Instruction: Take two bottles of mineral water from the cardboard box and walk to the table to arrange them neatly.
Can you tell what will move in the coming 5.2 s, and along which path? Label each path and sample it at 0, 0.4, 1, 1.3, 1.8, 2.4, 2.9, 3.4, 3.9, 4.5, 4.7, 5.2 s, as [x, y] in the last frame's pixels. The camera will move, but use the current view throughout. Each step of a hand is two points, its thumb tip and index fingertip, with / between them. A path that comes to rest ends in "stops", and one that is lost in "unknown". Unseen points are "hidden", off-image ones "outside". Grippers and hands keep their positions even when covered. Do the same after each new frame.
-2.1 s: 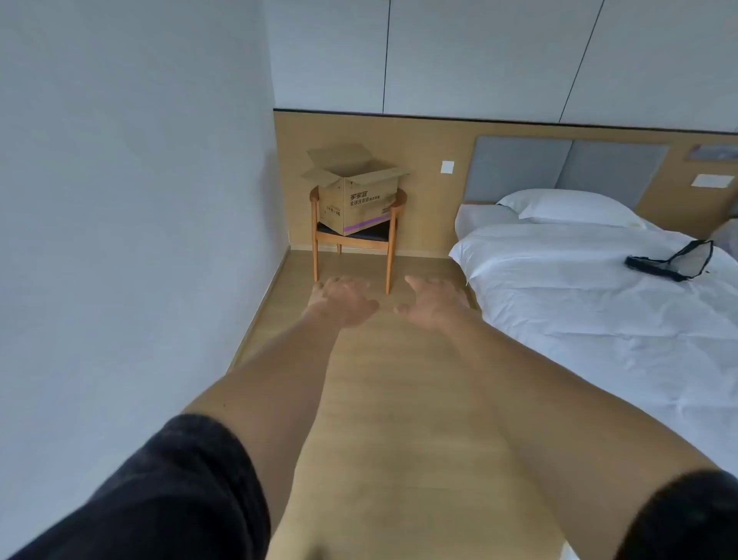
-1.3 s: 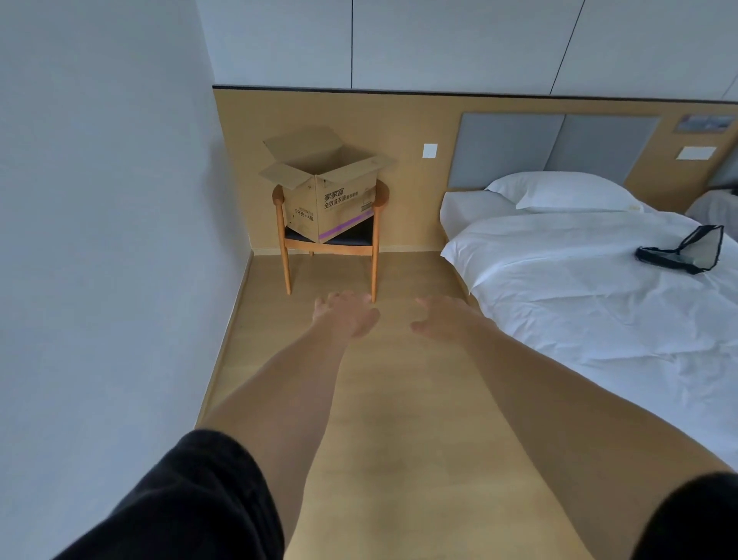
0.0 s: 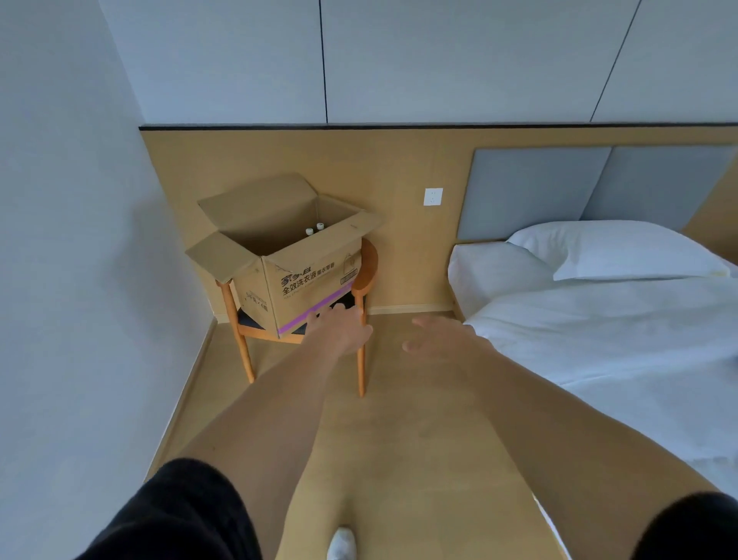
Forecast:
clear water bottle with white cap and red-white label: hidden hidden [299, 251] [299, 251] [299, 251] [299, 251] [299, 251] [299, 253] [300, 259] [292, 239] [288, 228] [289, 205]
clear water bottle with white cap and red-white label: hidden hidden [313, 244] [313, 244] [313, 244] [313, 244] [313, 244] [311, 243] [310, 251] [307, 229] [304, 220] [303, 200]
left hand: [365, 326]/[358, 316] [360, 252]/[355, 250] [341, 222]/[334, 222] [337, 212]/[332, 212] [317, 210]/[309, 213] [298, 220]/[290, 219] [294, 240]/[287, 237] [301, 254]/[294, 257] [298, 262]/[292, 262] [295, 241]/[283, 242] [290, 225]/[280, 229] [280, 192]/[284, 204]
right hand: [406, 342]/[416, 317] [395, 266]/[405, 253] [367, 226]/[374, 218] [359, 212]/[361, 205] [341, 200]/[338, 196] [319, 206]/[317, 206] [311, 228]/[304, 228] [313, 247]/[312, 247] [314, 256]/[308, 254] [310, 234]/[308, 231] [304, 221]/[304, 222] [289, 187]/[289, 202]

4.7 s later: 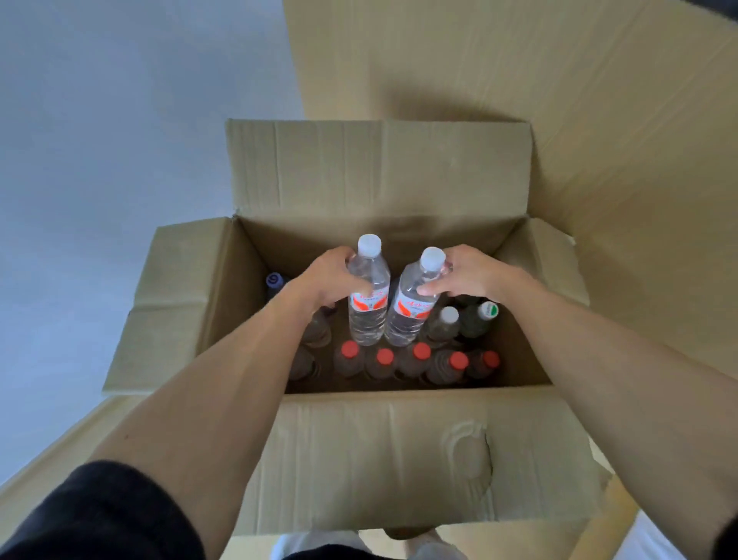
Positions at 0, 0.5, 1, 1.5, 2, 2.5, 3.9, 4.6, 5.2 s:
clear water bottle with white cap and red-white label: [368, 294] [377, 277] [369, 284] [361, 277] [319, 289] [246, 393] hidden hidden hidden
clear water bottle with white cap and red-white label: [414, 300] [425, 283] [420, 297] [416, 286] [382, 280] [317, 347] hidden hidden hidden
left hand: [376, 289]/[363, 271] [384, 224]/[385, 246] [377, 220]/[389, 251] [373, 238]/[368, 245] [348, 272]/[322, 251] [283, 364]/[258, 332] unknown
right hand: [419, 293]/[428, 283] [430, 211]/[412, 236] [405, 269]/[402, 260] [406, 245]/[407, 245] [359, 293]/[356, 245] [292, 361]/[277, 324] unknown

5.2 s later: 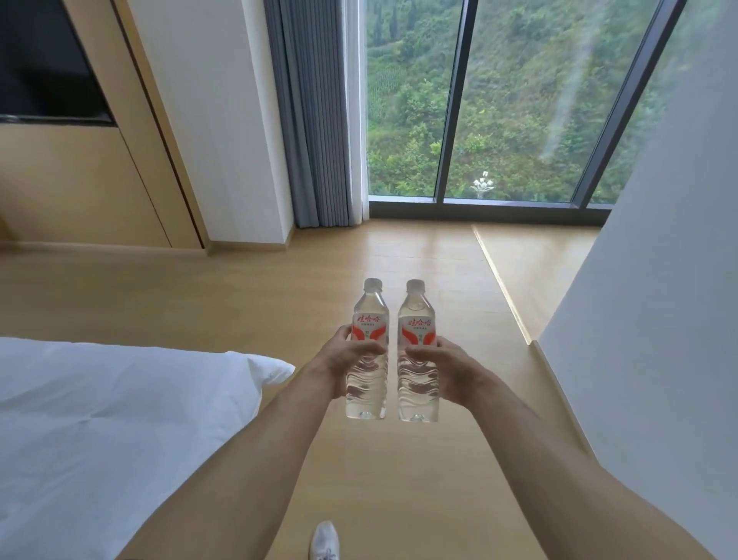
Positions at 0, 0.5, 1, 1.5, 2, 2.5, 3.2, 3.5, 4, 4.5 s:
clear water bottle with white cap and red-white label: [368, 351] [325, 259] [306, 234] [293, 198] [262, 188] [210, 172] [138, 167] [105, 160] [61, 163] outside
clear water bottle with white cap and red-white label: [417, 353] [358, 257] [329, 230] [311, 193] [279, 179] [226, 168] [156, 164] [122, 155] [81, 156] [12, 154]
left hand: [389, 355]/[375, 331] [339, 258]/[332, 247] [317, 229]/[305, 223] [303, 194]/[290, 191] [272, 182]/[257, 182] [220, 163]/[206, 169] [147, 159]/[131, 166] [114, 154]/[97, 158] [71, 157]/[49, 161] outside
right hand: [401, 355]/[395, 345] [347, 258]/[343, 255] [317, 228]/[316, 232] [306, 191]/[300, 197] [274, 180]/[269, 183] [221, 168]/[218, 170] [152, 163]/[149, 166] [119, 155]/[116, 159] [79, 157]/[74, 158] [6, 153]/[4, 158]

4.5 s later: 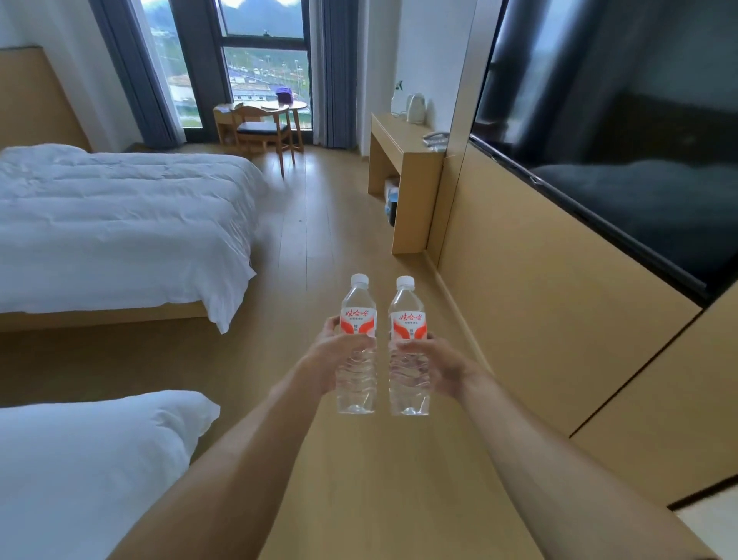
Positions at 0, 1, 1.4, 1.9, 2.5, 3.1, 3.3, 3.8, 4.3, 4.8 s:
clear water bottle with white cap and red-white label: [357, 346] [331, 211] [322, 191] [302, 160] [305, 144] [316, 127] [319, 124] [325, 112] [343, 108] [368, 103]
clear water bottle with white cap and red-white label: [408, 348] [356, 209] [344, 186] [321, 158] [321, 146] [327, 128] [332, 127] [336, 115] [353, 113] [376, 108]
left hand: [377, 350]/[357, 324] [344, 204]/[328, 200] [333, 185]/[320, 182] [310, 154]/[302, 154] [311, 139]/[303, 138] [322, 124]/[315, 123] [325, 122]/[319, 121] [329, 110]/[328, 109] [346, 108]/[346, 105] [370, 103]/[371, 101]
right hand: [394, 350]/[394, 340] [347, 205]/[343, 210] [336, 182]/[334, 186] [315, 156]/[313, 156] [316, 143]/[316, 147] [323, 125]/[323, 128] [327, 124]/[327, 127] [332, 112]/[333, 115] [350, 110]/[351, 112] [374, 106]/[375, 108]

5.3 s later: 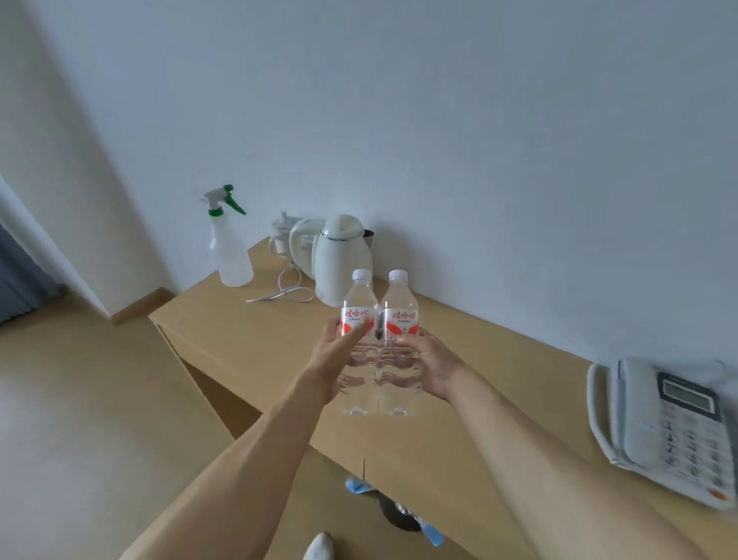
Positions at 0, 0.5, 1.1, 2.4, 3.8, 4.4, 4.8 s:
clear water bottle with white cap and red-white label: [359, 344] [378, 293] [396, 289] [398, 276] [406, 257] stops
clear water bottle with white cap and red-white label: [398, 345] [411, 306] [422, 299] [422, 293] [426, 286] [430, 263] [431, 264]
left hand: [376, 317]/[361, 318] [393, 277]/[384, 275] [397, 301]/[397, 277] [402, 266]/[407, 240] [406, 246]/[419, 219] [403, 241]/[404, 229] [408, 241]/[404, 230]
right hand: [385, 341]/[386, 332] [401, 286]/[408, 293] [407, 302]/[429, 292] [422, 293]/[437, 269] [432, 289]/[443, 269] [430, 261]/[446, 248] [431, 263]/[446, 251]

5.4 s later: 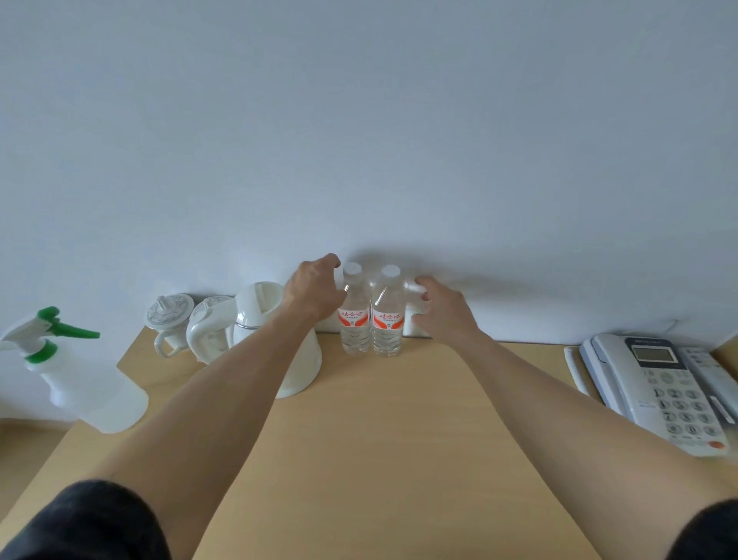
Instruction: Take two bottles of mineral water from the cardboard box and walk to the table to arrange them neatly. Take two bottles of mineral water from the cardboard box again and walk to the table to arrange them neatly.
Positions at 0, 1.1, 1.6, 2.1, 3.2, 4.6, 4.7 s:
left hand: [341, 290]/[337, 263] [650, 362]/[644, 335] outside unknown
right hand: [420, 315]/[416, 281] [716, 430]/[736, 415] outside unknown

